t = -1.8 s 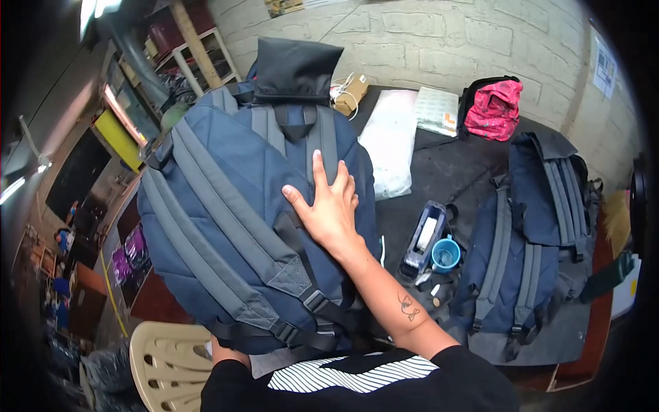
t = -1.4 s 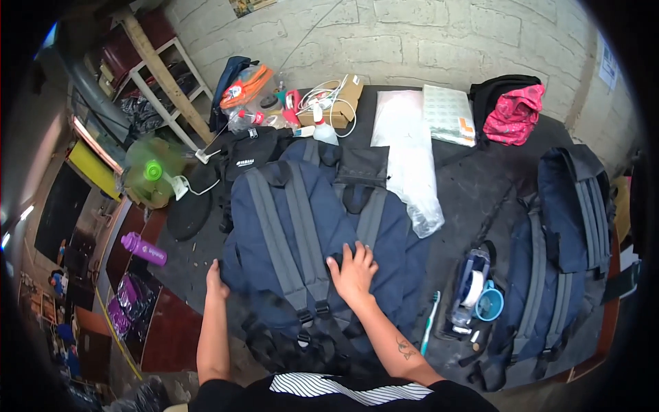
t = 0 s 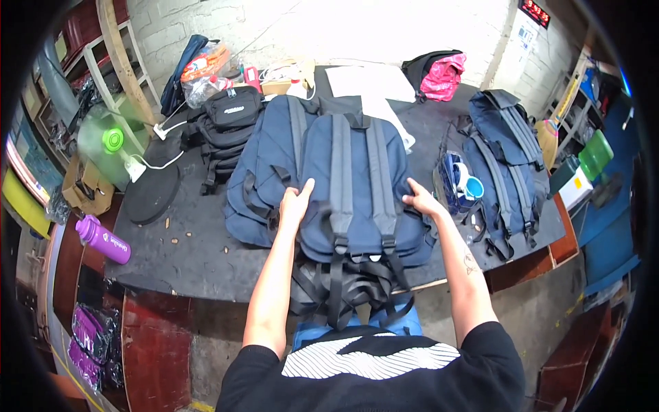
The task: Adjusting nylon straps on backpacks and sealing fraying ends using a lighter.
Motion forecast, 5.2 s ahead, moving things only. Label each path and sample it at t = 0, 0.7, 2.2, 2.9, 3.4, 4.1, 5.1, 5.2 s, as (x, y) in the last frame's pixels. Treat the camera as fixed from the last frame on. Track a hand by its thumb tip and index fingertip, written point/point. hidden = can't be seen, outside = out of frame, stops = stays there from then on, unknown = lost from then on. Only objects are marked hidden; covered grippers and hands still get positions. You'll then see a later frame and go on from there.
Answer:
stack of navy backpacks: (345, 191) (324, 147) (312, 105) (316, 155) (296, 157) (323, 154) (333, 126) (333, 126)
bunch of black nylon straps: (345, 294) hidden (306, 239) (297, 273) (268, 293) (299, 283) (332, 214) (332, 214)
left hand: (311, 187)/(291, 192) (241, 186)/(233, 163) (249, 83)/(254, 87) (279, 127)/(281, 138) (245, 133)/(248, 139) (250, 144)/(251, 123) (296, 189)/(293, 181) (310, 205)/(306, 203)
right hand: (400, 197)/(406, 179) (377, 177)/(382, 166) (390, 85)/(381, 85) (375, 133)/(369, 136) (366, 154)/(362, 154) (384, 127)/(373, 131) (401, 220)/(404, 214) (388, 237)/(394, 226)

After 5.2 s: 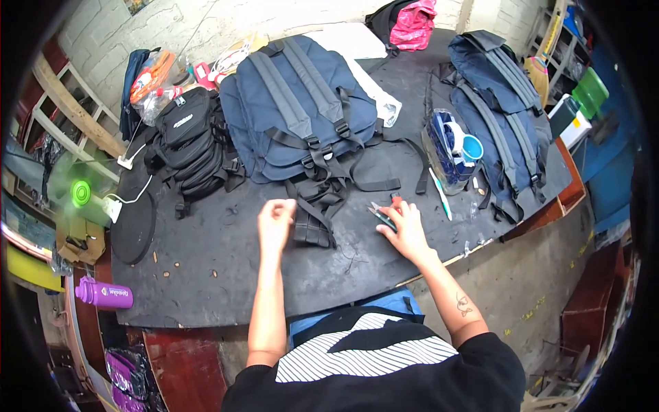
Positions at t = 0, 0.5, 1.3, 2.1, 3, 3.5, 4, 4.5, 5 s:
bunch of black nylon straps: (316, 211) (329, 199) (335, 192) (334, 196) (322, 221) (327, 212) (319, 220) (323, 209) (324, 212)
green-handled thread snips: (382, 216) (366, 206) (372, 199) (368, 202) (321, 267) (373, 225) (339, 223) (352, 210) (346, 203)
left hand: (290, 206)/(286, 203) (305, 208)/(312, 211) (322, 211)/(320, 204) (316, 213)/(314, 213) (307, 216)/(309, 215) (331, 247)/(325, 238) (313, 240)/(309, 231) (316, 242)/(314, 230) (314, 234)/(315, 235)
right hand: (384, 224)/(389, 210) (373, 216)/(375, 213) (345, 209)/(352, 194) (353, 209)/(360, 201) (322, 268)/(313, 261) (357, 228)/(357, 223) (324, 238)/(329, 232) (332, 222)/(339, 222) (342, 213)/(348, 205)

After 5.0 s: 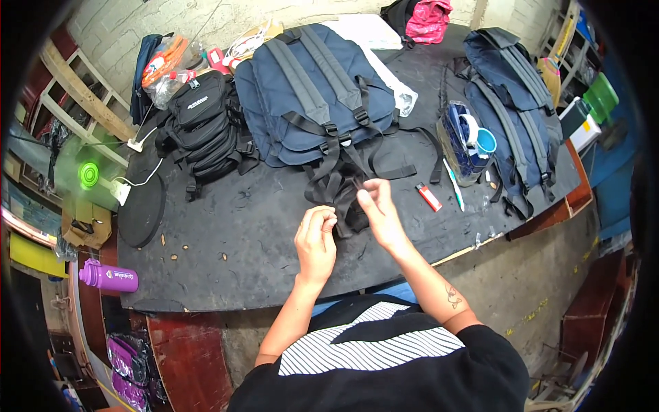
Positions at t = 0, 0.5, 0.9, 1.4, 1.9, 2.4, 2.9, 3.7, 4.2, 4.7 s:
bunch of black nylon straps: (340, 196) (342, 194) (341, 193) (338, 190) (333, 201) (333, 198) (333, 199) (326, 206) (330, 207) (328, 200)
green-handled thread snips: (361, 187) (355, 216) (353, 216) (366, 210) (346, 243) (337, 227) (331, 228) (347, 213) (334, 244) (337, 220)
left hand: (330, 217)/(330, 218) (329, 212)/(333, 212) (331, 211)/(333, 212) (317, 208)/(318, 209) (318, 213)/(321, 215) (314, 209)/(318, 210) (313, 201)/(316, 202) (309, 215)/(313, 215) (309, 216)/(310, 217) (315, 209)/(320, 205)
right hand: (358, 197)/(364, 190) (360, 221)/(363, 211) (358, 222)/(360, 212) (343, 225)/(348, 206) (345, 232)/(335, 241) (342, 223)/(332, 233) (330, 226)/(324, 236) (342, 209)/(333, 217) (334, 233)/(328, 250) (341, 218)/(337, 231)

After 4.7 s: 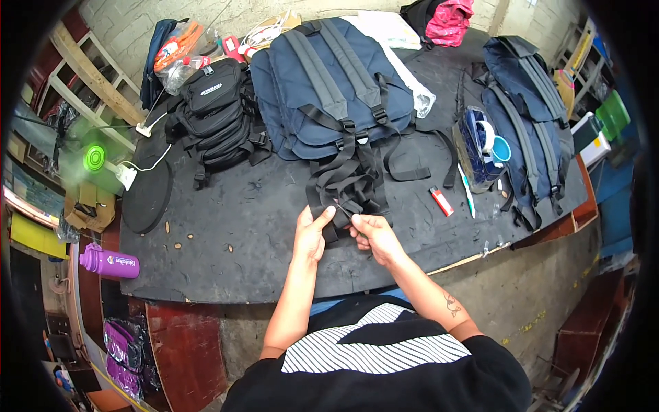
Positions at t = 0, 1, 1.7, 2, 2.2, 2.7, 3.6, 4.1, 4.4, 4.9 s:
green-handled thread snips: (350, 218) (345, 209) (342, 218) (334, 226) (351, 215) (344, 226) (344, 217) (348, 212) stops
left hand: (329, 206)/(333, 202) (327, 193)/(329, 181) (324, 191)/(329, 191) (320, 193)/(324, 191) (322, 192)/(322, 189) (321, 195)/(319, 189) (322, 205)/(327, 192) (329, 208)/(332, 182) (324, 206)/(334, 188) (322, 208)/(338, 191)
right hand: (354, 217)/(349, 230) (345, 208)/(346, 222) (343, 216)/(344, 229) (343, 223)/(338, 234) (355, 212)/(345, 223) (347, 221)/(341, 233) (347, 217)/(343, 229) (350, 215)/(343, 223) stops

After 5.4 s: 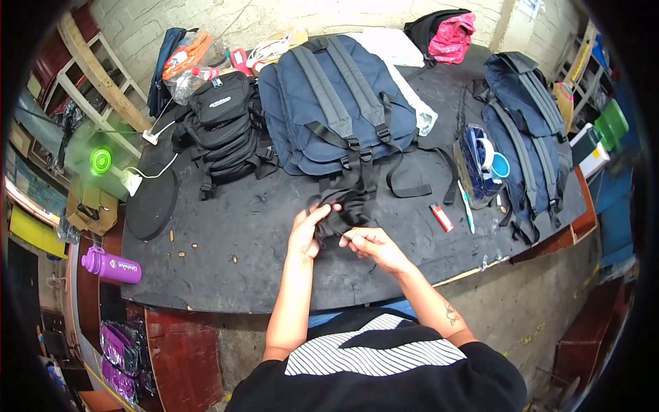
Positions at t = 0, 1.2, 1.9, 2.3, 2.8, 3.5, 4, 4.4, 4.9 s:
bunch of black nylon straps: (343, 208) (339, 209) (346, 211) (356, 210) (352, 207) (354, 203) (348, 204) stops
green-handled thread snips: (348, 239) (353, 224) (377, 222) (375, 241) (369, 237) (374, 227) (367, 232) (373, 224) (371, 220)
left hand: (329, 211)/(334, 199) (327, 210)/(338, 212) (337, 211)/(342, 212) (355, 221)/(354, 211) (356, 221)/(354, 197) (354, 221)/(356, 193) (347, 206)/(349, 191) (354, 208)/(350, 193) (352, 210)/(353, 192)
right hand: (355, 237)/(344, 240) (353, 225)/(348, 235) (372, 224)/(371, 216) (382, 234)/(378, 225) (374, 239)/(364, 242) (377, 228)/(369, 235) (373, 226)/(366, 231) (378, 223)/(370, 236) (374, 217)/(368, 231)

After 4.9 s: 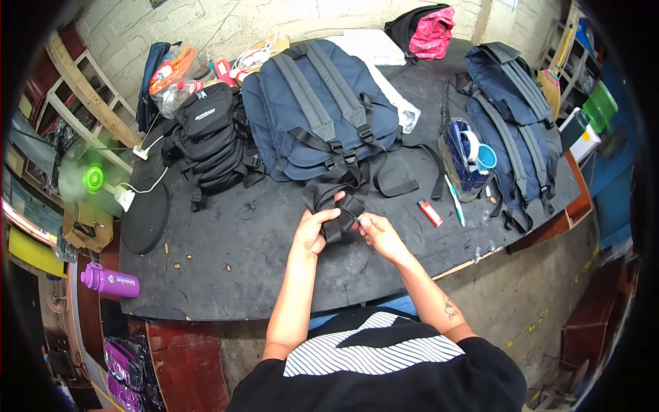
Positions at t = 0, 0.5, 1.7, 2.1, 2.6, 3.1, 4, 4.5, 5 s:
bunch of black nylon straps: (334, 204) (330, 204) (341, 204) (342, 203) (340, 204) (343, 200) (315, 188) (298, 143) (315, 190)
green-handled thread snips: (357, 220) (355, 222) (385, 213) (372, 223) (366, 217) (365, 216) (397, 199) (414, 26) outside
left hand: (337, 212)/(337, 194) (332, 208)/(335, 198) (351, 215)/(351, 207) (353, 216)/(354, 199) (352, 214)/(350, 192) (346, 211)/(357, 198) (318, 186)/(323, 168) (294, 139)/(304, 126) (319, 189)/(327, 185)
right hand: (360, 218)/(355, 231) (363, 219)/(359, 226) (376, 215)/(381, 206) (375, 222)/(370, 234) (369, 215)/(365, 226) (370, 216)/(364, 224) (384, 200)/(398, 189) (386, 39)/(382, 36) (349, 33)/(344, 35)

